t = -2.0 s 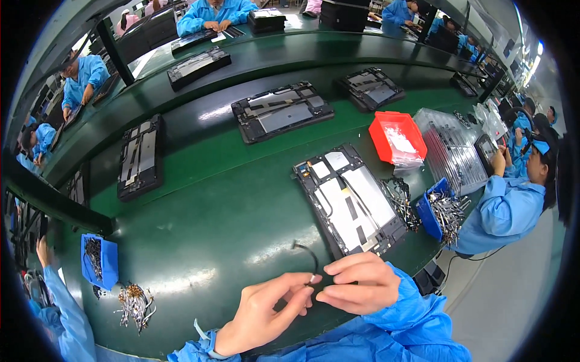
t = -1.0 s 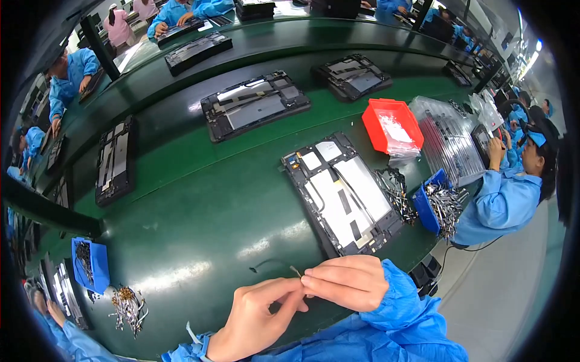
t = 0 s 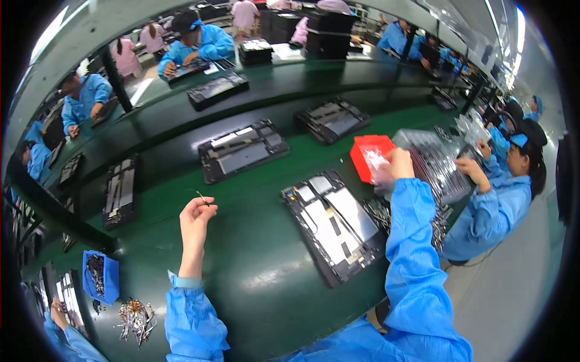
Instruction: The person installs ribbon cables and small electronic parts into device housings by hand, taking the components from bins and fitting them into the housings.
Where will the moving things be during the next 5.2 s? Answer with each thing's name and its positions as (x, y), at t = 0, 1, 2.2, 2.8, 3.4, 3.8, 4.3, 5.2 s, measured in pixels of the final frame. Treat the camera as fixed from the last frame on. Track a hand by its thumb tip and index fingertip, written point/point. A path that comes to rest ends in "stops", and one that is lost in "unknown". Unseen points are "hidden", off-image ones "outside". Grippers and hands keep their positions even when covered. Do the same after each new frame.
black tablet housing with silver panels: (243, 150) (229, 266) (235, 286) stops
thin black ribbon cable: (204, 199) (245, 321) (232, 303) (230, 303) (230, 299) (231, 298) (230, 295) (228, 292)
left hand: (213, 208)/(212, 199) (248, 331)/(243, 331) (222, 335)/(219, 317) (222, 326)/(223, 314) (246, 322)/(242, 319) (243, 321)/(240, 324) (251, 324)/(239, 321) (252, 331)/(238, 314)
right hand: (384, 165)/(386, 158) (241, 242)/(216, 217) (235, 301)/(225, 295) (235, 304)/(223, 297) (230, 294)/(224, 286) (235, 294)/(226, 286) (223, 281)/(223, 277) (248, 291)/(229, 275)

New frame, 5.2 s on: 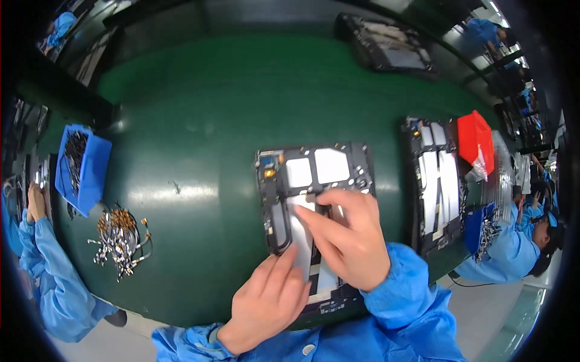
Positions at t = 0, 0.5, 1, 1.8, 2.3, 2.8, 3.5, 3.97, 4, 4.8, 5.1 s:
black tablet housing with silver panels: (317, 226) (304, 197) (185, 49) (171, 37) stops
blue bin overflowing with ribbon cables: (481, 230) (481, 230) (481, 230) (285, 194) (221, 191) (167, 170) (141, 151) stops
thin black ribbon cable: hidden hidden hidden hidden hidden (209, 135) (362, 258) (381, 256) (385, 259) (404, 222) (286, 44)
left hand: (299, 285)/(295, 264) (209, 231)/(195, 200) (155, 59)/(151, 53) (240, 240)/(228, 168) (206, 207)/(180, 161) (144, 175)/(155, 151) (338, 306)/(345, 279) (376, 297)/(381, 281) (378, 296)/(383, 280) (381, 252)/(399, 232) (289, 55)/(296, 54)
right hand: (323, 234)/(310, 204) (337, 292)/(378, 223) (481, 205)/(479, 191) (318, 166)/(312, 149) (221, 187)/(239, 184) (222, 154)/(234, 143) (368, 253)/(360, 247) (385, 284)/(396, 274) (388, 280)/(399, 272) (477, 177)/(479, 175) (474, 147)/(476, 146)

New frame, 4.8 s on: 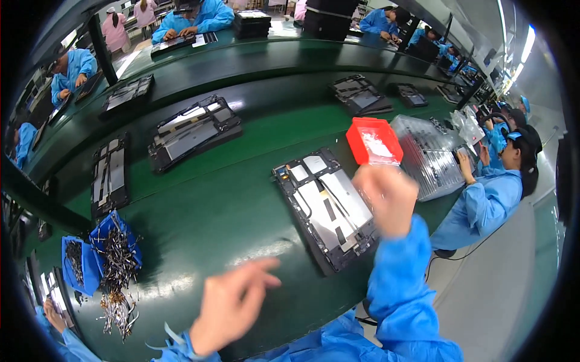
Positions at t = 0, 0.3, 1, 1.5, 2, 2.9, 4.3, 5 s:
black tablet housing with silver panels: (194, 132) (194, 132) (226, 151) (241, 253) stops
thin black ribbon cable: (272, 253) (175, 160) (265, 178) (267, 318) (226, 276) (223, 273) (221, 260) (216, 255)
left hand: (258, 280)/(270, 262) (179, 167)/(185, 163) (261, 189)/(269, 187) (263, 334)/(270, 326) (224, 318)/(217, 304) (218, 297)/(217, 287) (236, 289)/(230, 295) (237, 290)/(230, 291)
right hand: (362, 182)/(364, 179) (389, 147)/(391, 145) (249, 121)/(246, 109) (265, 206)/(243, 186) (226, 276)/(219, 268) (226, 270)/(219, 263) (219, 248)/(217, 241) (216, 237)/(216, 218)

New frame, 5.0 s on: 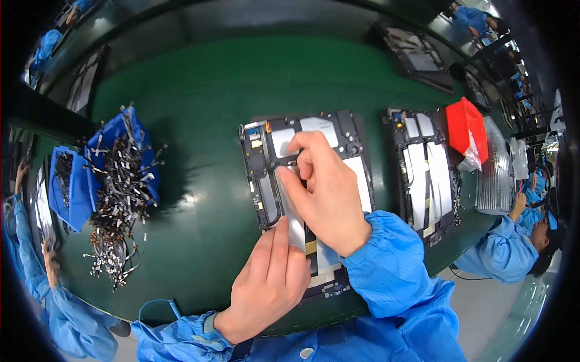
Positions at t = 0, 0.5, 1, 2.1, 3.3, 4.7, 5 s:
black tablet housing with silver panels: (308, 204) (289, 156) (252, 17) (164, 30) stops
black tablet housing with silver panels: (415, 54) (415, 54) (415, 54) (275, 211) stops
thin black ribbon cable: hidden hidden hidden hidden hidden (333, 295) (362, 293)
left hand: (294, 255)/(286, 256) (259, 273)/(263, 274) (280, 128)/(281, 113) (322, 278)/(317, 261) (228, 300)/(229, 290) (339, 308)/(334, 294) (360, 311)/(361, 299)
right hand: (285, 178)/(297, 152) (315, 236)/(297, 177) (253, 64)/(252, 25) (290, 136)/(272, 100) (121, 156)/(112, 151) (351, 300)/(355, 291) (370, 306)/(370, 300)

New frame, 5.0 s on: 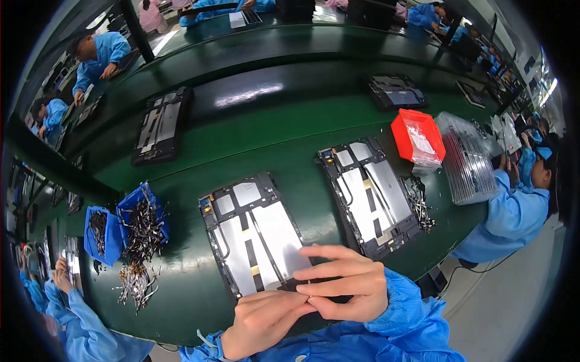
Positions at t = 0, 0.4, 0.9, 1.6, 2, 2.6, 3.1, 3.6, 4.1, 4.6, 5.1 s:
thin black ribbon cable: (304, 288) (311, 264) (308, 273) (240, 281) (225, 263) (225, 262) (226, 263) (223, 255) (225, 254) (221, 254) (219, 252)
left hand: (312, 306)/(308, 294) (316, 297)/(320, 275) (312, 296)/(319, 281) (239, 307)/(242, 286) (216, 298)/(210, 286) (221, 289)/(215, 274) (217, 291)/(218, 279) (235, 281)/(232, 280) (243, 285)/(229, 276) (239, 282)/(228, 279) (236, 278)/(227, 283)
right hand: (312, 298)/(303, 289) (321, 285)/(324, 270) (326, 289)/(324, 273) (274, 264)/(246, 256) (232, 266)/(220, 259) (227, 260)/(218, 252) (229, 259)/(218, 252) (224, 252)/(220, 243) (228, 249)/(220, 241) (221, 248)/(217, 241) (221, 241)/(214, 234)

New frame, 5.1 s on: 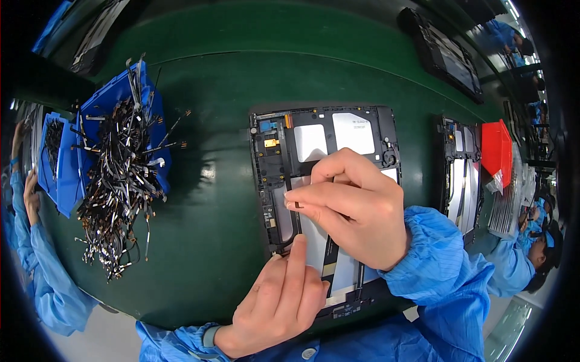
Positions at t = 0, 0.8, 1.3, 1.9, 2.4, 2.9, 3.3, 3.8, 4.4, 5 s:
black tablet housing with silver panels: (326, 210) (317, 218) (258, 46) outside stops
thin black ribbon cable: hidden hidden hidden hidden hidden hidden (434, 313) (478, 287) (471, 263) (481, 195)
left hand: (318, 276)/(295, 276) (270, 299)/(266, 290) (61, 154)/(63, 148) (106, 116)/(99, 98) (55, 125)/(49, 117) (53, 111)/(46, 107) outside/(465, 299) (424, 333)/(448, 295) (450, 302)/(455, 286) (466, 210)/(466, 204)
right hand: (303, 207)/(297, 196) (331, 316)/(306, 272) (311, 141)/(292, 49) (304, 29)/outside (450, 194)/(466, 129) (372, 278)/(353, 280) (432, 315)/(453, 309) (464, 319)/(503, 308) (457, 299)/(481, 295) (514, 187)/(518, 179)

